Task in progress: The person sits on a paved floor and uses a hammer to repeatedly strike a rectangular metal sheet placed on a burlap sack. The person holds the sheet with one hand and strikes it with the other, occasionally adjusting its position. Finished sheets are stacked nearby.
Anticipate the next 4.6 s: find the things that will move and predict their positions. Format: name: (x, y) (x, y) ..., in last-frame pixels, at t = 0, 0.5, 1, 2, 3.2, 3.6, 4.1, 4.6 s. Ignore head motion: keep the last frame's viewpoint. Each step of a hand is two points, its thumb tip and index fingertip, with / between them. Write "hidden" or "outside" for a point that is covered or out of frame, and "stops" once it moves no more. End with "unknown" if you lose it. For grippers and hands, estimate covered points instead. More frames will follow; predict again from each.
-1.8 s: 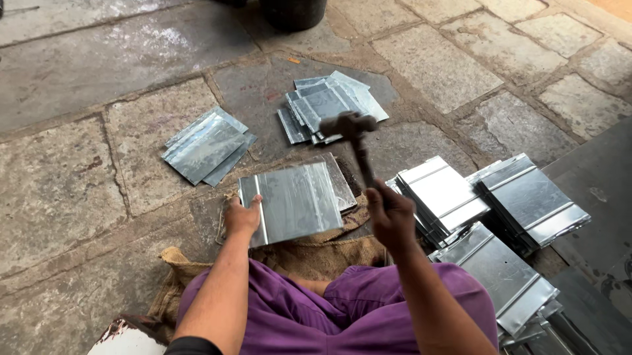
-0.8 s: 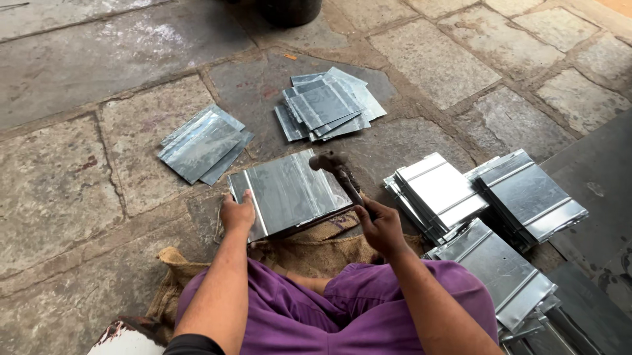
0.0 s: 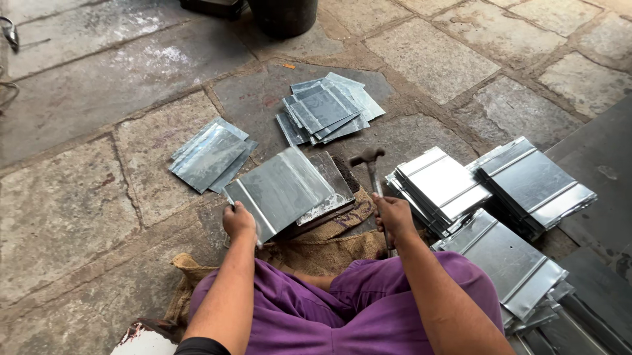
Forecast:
ball-peen hammer: (374, 180) (379, 166) (386, 184) (351, 201) (504, 199) (351, 183) (352, 188) (397, 208)
rectangular ribbed metal sheet: (278, 192) (299, 184) (302, 187) (288, 175) (279, 197) stops
left hand: (236, 201)/(237, 204) (283, 216)/(275, 228) (278, 203)/(274, 206) (262, 189)/(253, 193) (259, 191)/(225, 186) stops
right hand: (374, 196)/(371, 205) (378, 188)/(374, 197) (377, 197)/(372, 196) (355, 215)/(358, 211) (394, 196)/(395, 186) (359, 196)/(364, 192) (356, 202)/(356, 197) (399, 196)/(404, 189)

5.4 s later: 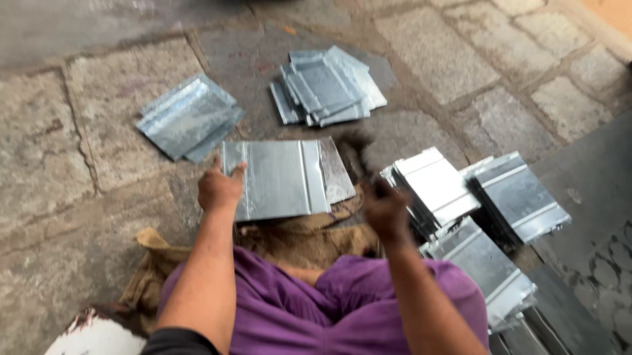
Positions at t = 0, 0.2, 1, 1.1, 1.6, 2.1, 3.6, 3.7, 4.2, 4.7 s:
ball-peen hammer: (366, 168) (547, 141) (457, 188) (366, 164) (429, 166) (430, 141) (349, 183) (361, 170) (347, 182) (341, 191)
left hand: (245, 164)/(215, 157) (249, 166)/(219, 158) (253, 171)/(221, 163) (252, 171)/(219, 164) (255, 175)/(220, 169) (256, 174)/(221, 168) (252, 170)/(226, 172) (249, 169)/(229, 177) (242, 163)/(223, 173) (239, 168)/(222, 181)
right hand: (363, 186)/(365, 189) (471, 177)/(487, 168) (404, 184)/(403, 174) (365, 180)/(363, 170) (389, 180)/(386, 174) (418, 175)/(422, 155) (351, 197)/(352, 193) (365, 189)/(368, 178) (348, 196)/(352, 185) (342, 204)/(346, 193)

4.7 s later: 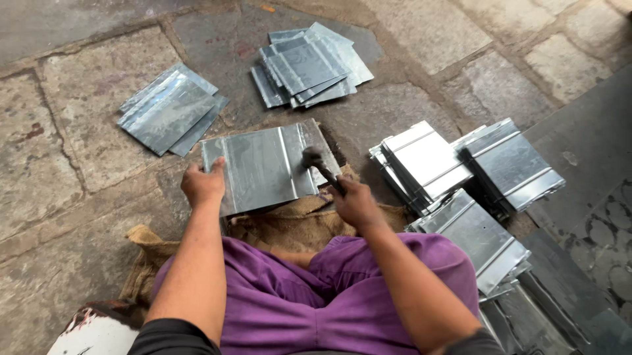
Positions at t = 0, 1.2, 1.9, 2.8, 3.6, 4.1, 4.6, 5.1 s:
ball-peen hammer: (327, 174) (331, 166) (365, 146) (337, 176) (373, 156) (365, 159) (363, 158) (347, 164)
rectangular ribbed metal sheet: (259, 169) (252, 165) (249, 166) (250, 165) (279, 148) (272, 152) (251, 156) (250, 155)
left hand: (223, 160)/(207, 175) (211, 155)/(199, 171) (208, 158)/(197, 172) (208, 156)/(199, 170) (234, 159)/(239, 162) (233, 163)/(229, 165) (223, 158)/(191, 162) (228, 157)/(190, 158)
right hand: (329, 187)/(333, 175) (334, 180)/(336, 169) (363, 173)/(360, 168) (339, 190)/(340, 178) (372, 169)/(373, 177) (362, 174)/(362, 178) (360, 180)/(360, 171) (347, 185)/(351, 169)

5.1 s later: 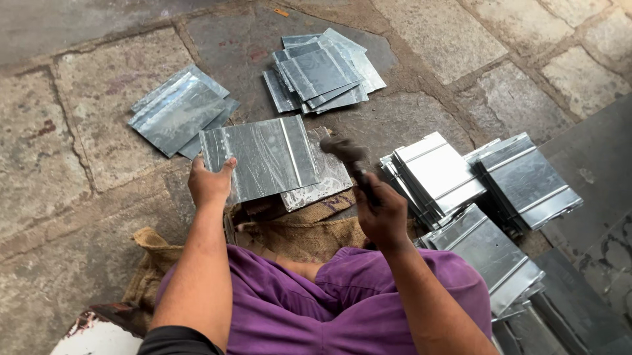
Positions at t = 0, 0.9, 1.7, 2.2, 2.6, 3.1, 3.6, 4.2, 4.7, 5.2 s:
ball-peen hammer: (357, 173) (349, 171) (355, 179) (357, 176) (398, 162) (392, 160) (391, 159) (358, 173) (360, 176) (364, 172)
rectangular ribbed metal sheet: (259, 159) (261, 165) (261, 165) (261, 164) (264, 166) (265, 167) (266, 170) (266, 172) stops
left hand: (237, 160)/(199, 160) (235, 161)/(199, 159) (236, 165)/(201, 165) (236, 163)/(202, 163) (237, 163)/(202, 162) (236, 165)/(205, 166) (238, 167)/(210, 168) stops
right hand: (356, 194)/(361, 178) (350, 191)/(352, 178) (350, 188)/(352, 175) (352, 184)/(354, 175) (380, 180)/(379, 165) (375, 181)/(380, 163) (376, 178)/(375, 168) (351, 181)/(351, 171) (350, 183)/(351, 178) (357, 182)/(354, 175)

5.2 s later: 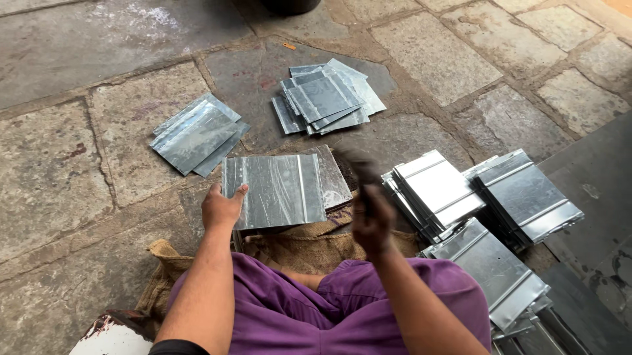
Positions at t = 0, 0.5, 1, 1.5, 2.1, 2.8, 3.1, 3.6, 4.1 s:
ball-peen hammer: (362, 184) (362, 177) (362, 179) (360, 171) (338, 177) (355, 161) (345, 168) (353, 168) (346, 190)
right hand: (355, 194)/(352, 188) (354, 191)/(349, 184) (352, 189)/(349, 179) (353, 184)/(349, 180) (340, 190)/(343, 186) (353, 180)/(350, 170) (346, 182)/(345, 181) (355, 187)/(351, 188) (350, 207)/(350, 206)

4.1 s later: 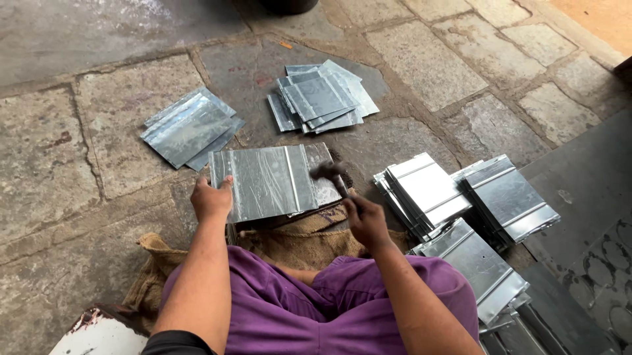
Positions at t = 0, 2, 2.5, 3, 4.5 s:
ball-peen hammer: (340, 186) (347, 179) (534, 169) (479, 101) (446, 189)
rectangular ribbed metal sheet: (263, 182) (279, 199) (280, 198) (281, 196) (284, 191)
left hand: (230, 177)/(209, 183) (257, 183)/(234, 164) (256, 180)/(232, 167) (256, 177)/(229, 173) (252, 173)/(227, 172)
right hand: (344, 202)/(343, 202) (356, 191)/(353, 192) (437, 164)/(420, 171) (441, 152)/(431, 151) (384, 188)/(377, 184)

